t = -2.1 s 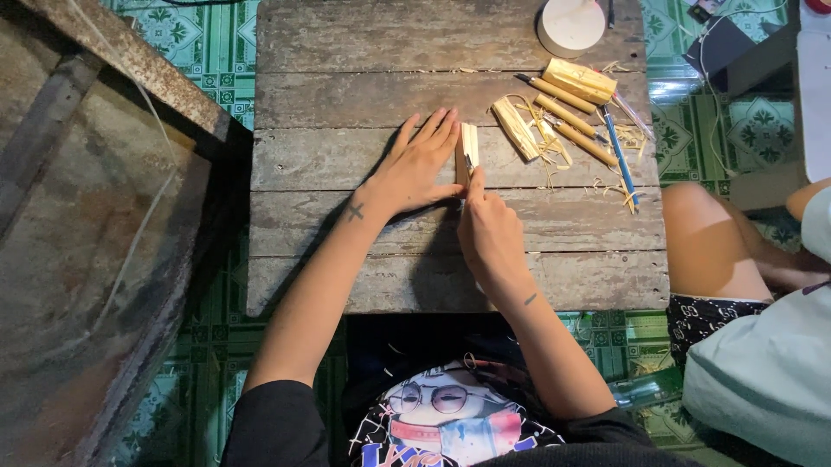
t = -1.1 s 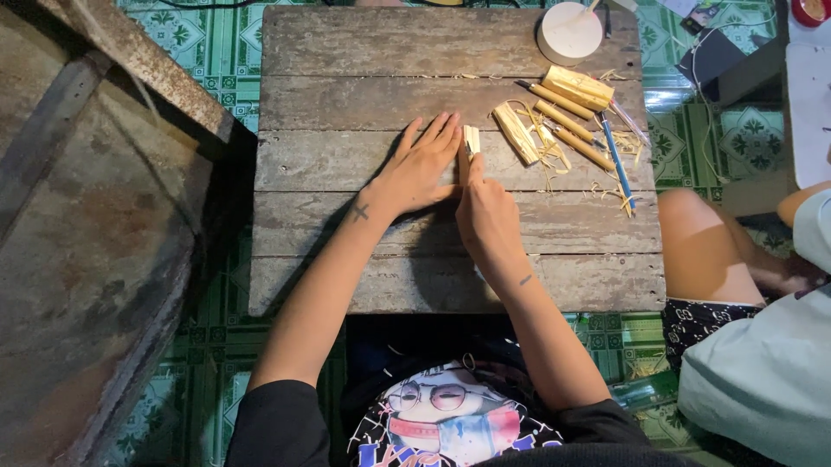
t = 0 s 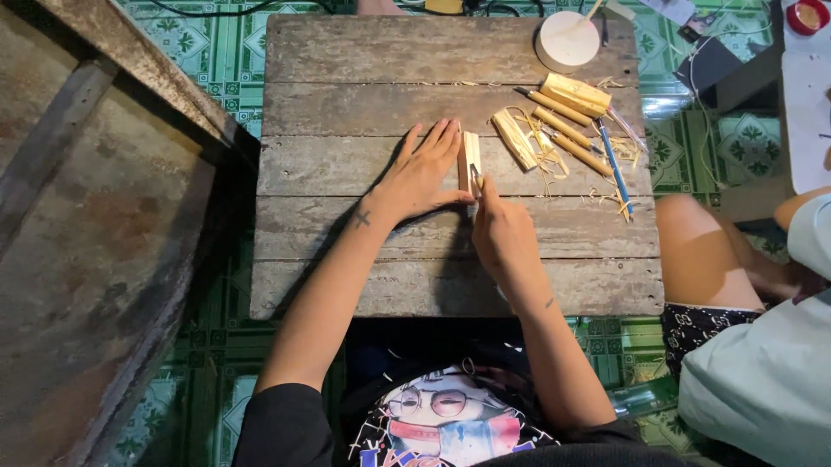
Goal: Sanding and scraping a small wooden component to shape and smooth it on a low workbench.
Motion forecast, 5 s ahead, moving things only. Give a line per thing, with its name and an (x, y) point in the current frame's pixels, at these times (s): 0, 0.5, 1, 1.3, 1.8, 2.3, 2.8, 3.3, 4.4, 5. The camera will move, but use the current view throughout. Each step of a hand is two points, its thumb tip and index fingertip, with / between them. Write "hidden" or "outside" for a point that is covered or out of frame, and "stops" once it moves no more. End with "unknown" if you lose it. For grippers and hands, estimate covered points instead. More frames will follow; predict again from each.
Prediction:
wooden-handled carving knife: (479, 185) (477, 185) (475, 180) (475, 178) (475, 170) (474, 164) (479, 162) (481, 189) (476, 184) (474, 176)
left hand: (474, 202)/(457, 134) (474, 201)/(458, 132) (473, 197)/(458, 132) (473, 195)/(459, 131) (460, 193)/(460, 132) (453, 192)/(459, 132) (463, 195)/(459, 134) (476, 199)/(459, 132) stops
right hand: (481, 205)/(484, 177) (484, 209)/(483, 180) (480, 207)/(481, 177) (479, 204)/(482, 172) (473, 196)/(484, 164) (466, 185)/(480, 152) (474, 181)/(478, 151) (488, 210)/(483, 182) (481, 204)/(478, 178) (475, 197)/(476, 170)

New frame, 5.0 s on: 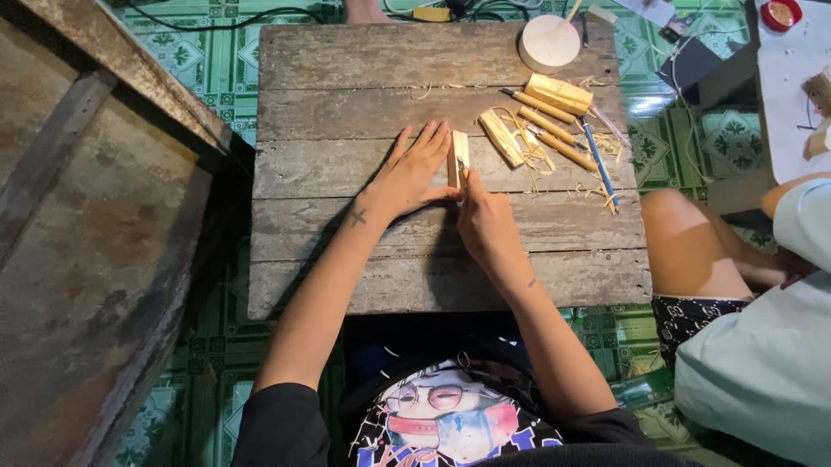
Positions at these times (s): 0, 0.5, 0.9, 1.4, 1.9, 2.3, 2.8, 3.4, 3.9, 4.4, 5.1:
small pale rectangular wood block: (458, 160) (460, 153) (460, 150) (462, 151) (462, 146) (461, 144) (462, 140) (463, 132) (464, 138) (462, 129) (465, 126)
wooden-handled carving knife: (464, 178) (465, 165) (467, 165) (466, 166) (466, 161) (465, 156) (465, 145) (469, 137) (468, 141) (468, 134) (473, 130)
left hand: (462, 198)/(448, 137) (455, 191)/(449, 136) (458, 190)/(447, 130) (460, 189)/(450, 127) (453, 175)/(450, 125) (443, 164)/(451, 125) (432, 168)/(453, 125) (436, 168)/(452, 123) (441, 165)/(451, 120) (447, 136)/(450, 113) (447, 147)/(450, 111)
right hand: (465, 198)/(466, 172) (457, 188)/(468, 160) (464, 186)/(468, 159) (466, 187)/(471, 159) (459, 185)/(469, 151) (466, 179)/(464, 142) (459, 169)/(462, 133) (466, 153)/(465, 141) (473, 155)/(469, 148) (472, 163)/(469, 131) (472, 142)/(467, 128)

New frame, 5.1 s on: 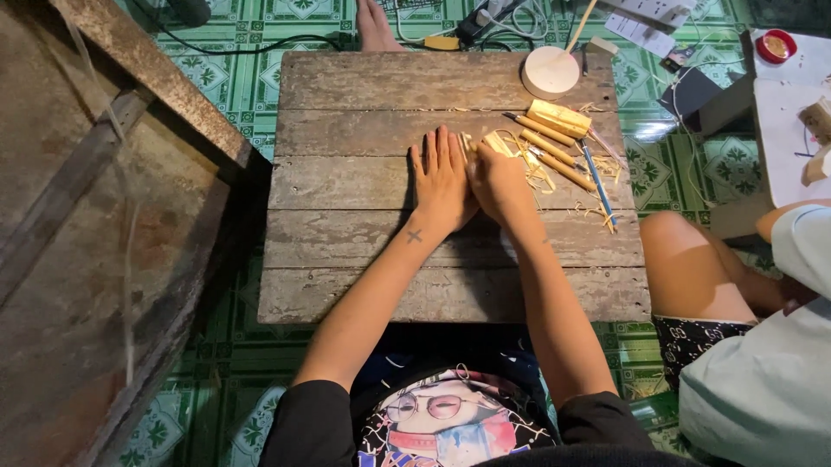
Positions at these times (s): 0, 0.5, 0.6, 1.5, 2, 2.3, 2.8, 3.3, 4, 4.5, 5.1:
small pale rectangular wood block: (466, 147) (467, 165) (467, 158) (462, 152) (462, 152) (462, 152) (462, 152) (462, 152) (462, 152) (462, 152) (467, 146)
wooden-handled carving knife: (474, 150) (489, 141) (490, 139) (472, 154) (469, 154) (472, 150) (480, 145) (479, 142) (485, 139) (489, 111) (500, 121)
left hand: (450, 166)/(453, 133) (466, 205)/(443, 141) (462, 191)/(436, 140) (452, 161)/(449, 145) (440, 138)/(441, 132) (421, 144)/(422, 151) (400, 163)/(400, 164) (312, 181)/(313, 188) (268, 204)/(263, 205) (395, 179)/(398, 171) (461, 158)/(453, 138)
right hand: (473, 161)/(469, 148) (497, 152)/(486, 144) (499, 150)/(482, 143) (461, 172)/(468, 147) (462, 168)/(465, 148) (466, 163)/(469, 147) (477, 156)/(477, 144) (473, 155)/(475, 144) (482, 150)/(483, 139) (487, 126)/(485, 112) (501, 132)/(493, 116)

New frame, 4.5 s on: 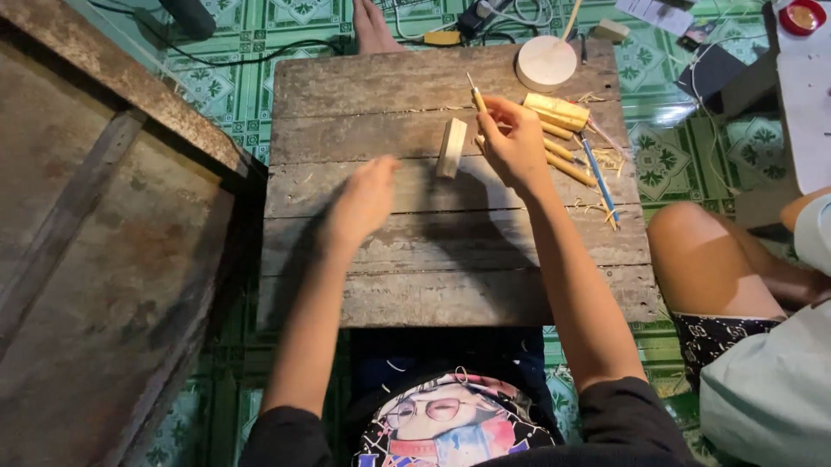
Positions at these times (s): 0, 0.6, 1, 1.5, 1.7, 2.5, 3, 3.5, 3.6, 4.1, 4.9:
small pale rectangular wood block: (451, 148) (457, 140) (446, 126) (434, 129) (431, 127) (422, 127) (421, 126) (422, 127) stops
wooden-handled carving knife: (479, 101) (491, 112) (473, 125) (463, 135) (456, 137) (435, 136) stops
left hand: (388, 178)/(391, 169) (457, 151)/(447, 132) (449, 130)/(436, 108) (416, 110)/(432, 107) (418, 109)/(429, 99) (404, 106)/(440, 123) (403, 106)/(442, 130) (407, 105)/(446, 125) (408, 107)/(447, 124) (412, 110)/(452, 127) (420, 104)/(457, 121)
right hand: (478, 117)/(475, 103) (492, 123)/(483, 107) (477, 136)/(468, 116) (469, 145)/(458, 127) (458, 145)/(446, 127) (441, 154)/(435, 125) (436, 156)/(433, 124) (435, 157)/(431, 129) (436, 158)/(433, 129) (435, 160)/(436, 129) (435, 162)/(438, 123)

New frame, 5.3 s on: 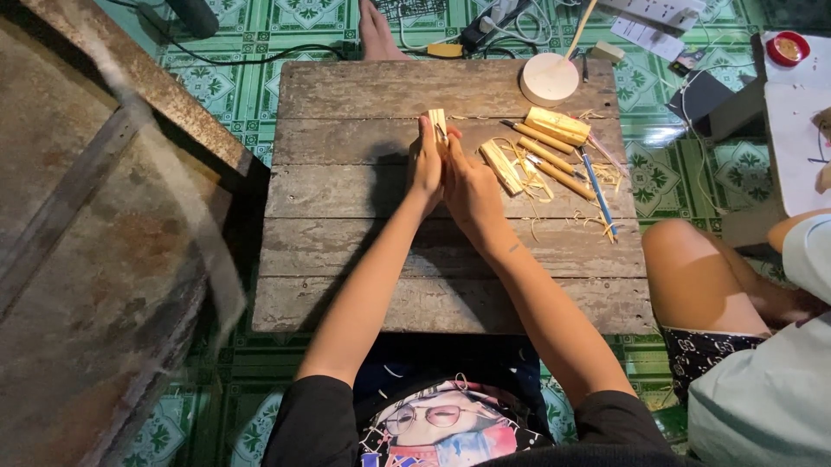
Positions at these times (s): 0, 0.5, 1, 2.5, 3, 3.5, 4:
small pale rectangular wood block: (438, 135) (439, 135) (442, 137) (442, 134) (445, 129) (447, 134) (463, 143)
wooden-handled carving knife: (444, 144) (446, 144) (451, 142) (453, 138) (454, 134) (490, 118) (517, 128)
left hand: (426, 117)/(464, 137) (426, 115)/(462, 132) (431, 117)/(466, 136) (433, 115)/(462, 126) (435, 113)/(468, 123) (433, 115)/(466, 130) (455, 121)/(481, 143)
right hand: (446, 165)/(447, 132) (450, 168)/(448, 135) (450, 162)/(449, 135) (458, 154)/(450, 131) (458, 150)/(452, 128) (492, 132)/(487, 111) (495, 130)/(506, 115)

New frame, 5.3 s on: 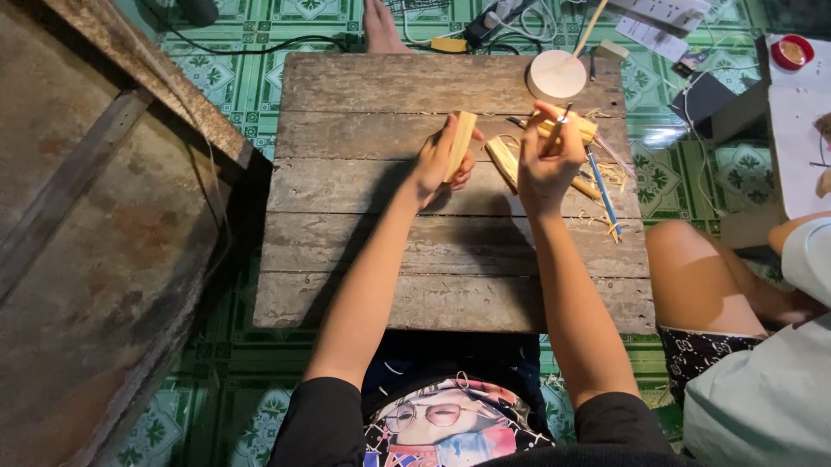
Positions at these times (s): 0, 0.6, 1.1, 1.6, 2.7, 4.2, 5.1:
small pale rectangular wood block: (458, 145) (455, 136) (447, 179) (442, 190) stops
wooden-handled carving knife: (556, 131) (600, 270) (627, 332) (507, 248) (463, 231) (455, 231) (453, 223)
left hand: (451, 113)/(480, 137) (451, 120)/(466, 116) (449, 160)/(446, 147) (449, 219)/(445, 157) (446, 234)/(441, 163) stops
right hand: (534, 121)/(540, 101) (576, 275)/(580, 265) (618, 346)/(617, 330) (512, 267)/(502, 234) (467, 239)/(466, 220) (468, 261)/(460, 220) (466, 255)/(459, 213)

